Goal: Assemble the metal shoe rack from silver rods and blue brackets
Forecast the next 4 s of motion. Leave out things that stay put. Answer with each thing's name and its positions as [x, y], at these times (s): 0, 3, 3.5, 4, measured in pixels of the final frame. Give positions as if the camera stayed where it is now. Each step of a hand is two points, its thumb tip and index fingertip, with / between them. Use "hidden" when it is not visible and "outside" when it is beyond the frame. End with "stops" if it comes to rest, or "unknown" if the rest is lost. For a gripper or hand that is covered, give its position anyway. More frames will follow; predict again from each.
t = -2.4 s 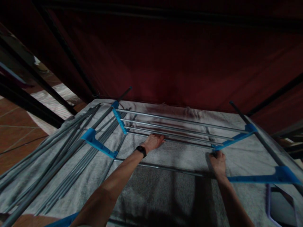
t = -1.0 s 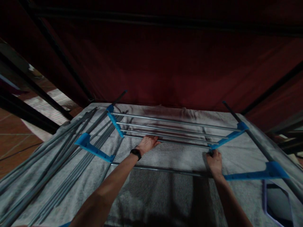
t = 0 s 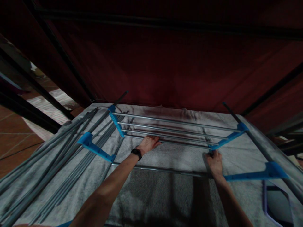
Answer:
left hand: [161, 143]/[158, 142] [125, 136]/[124, 137] stops

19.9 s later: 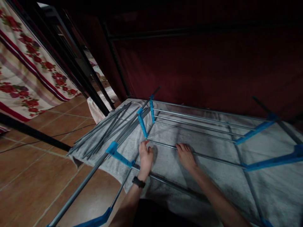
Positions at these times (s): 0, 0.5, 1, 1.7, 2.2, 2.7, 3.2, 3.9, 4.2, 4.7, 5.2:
left hand: [148, 149]/[148, 144] [146, 140]/[147, 137] [146, 140]/[147, 138] [145, 140]/[146, 138] [145, 140]/[147, 138] [146, 139]/[147, 138] [146, 139]/[147, 139] [147, 139]/[148, 139] [146, 139]/[148, 139] [147, 138]/[147, 138] [149, 136]/[146, 137]
right hand: [179, 151]/[174, 147] [181, 151]/[173, 146] [169, 147]/[164, 143] [159, 143]/[151, 138] [149, 140]/[149, 137] [151, 139]/[149, 138] [151, 139]/[149, 139] [150, 138]/[150, 139] [150, 139]/[150, 139] [166, 144]/[165, 139] [202, 153]/[202, 153]

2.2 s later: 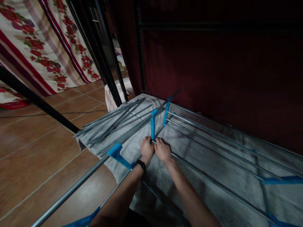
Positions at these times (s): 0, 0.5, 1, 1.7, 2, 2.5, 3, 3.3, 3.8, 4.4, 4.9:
shoe rack frame of silver rods and blue brackets: [190, 164] [191, 163] [190, 163] [190, 164] [190, 164] [193, 164] [196, 164] [198, 165] [193, 163] stops
left hand: [151, 142]/[153, 141] [153, 141]/[153, 141] [152, 142]/[153, 142] [153, 142]/[154, 142] [152, 142]/[154, 142] [154, 141]/[153, 141] [156, 140]/[153, 139] [155, 140]/[153, 139] [155, 140]/[154, 140] [154, 142]/[154, 141] [151, 162]/[153, 155]
right hand: [156, 144]/[155, 140] [158, 143]/[156, 142] [157, 143]/[155, 142] [157, 143]/[156, 143] [156, 143]/[156, 143] [173, 154]/[173, 147] [214, 180]/[214, 179] [216, 178]/[215, 181] [213, 180]/[213, 180] [213, 181]/[213, 179] [213, 182]/[215, 179]

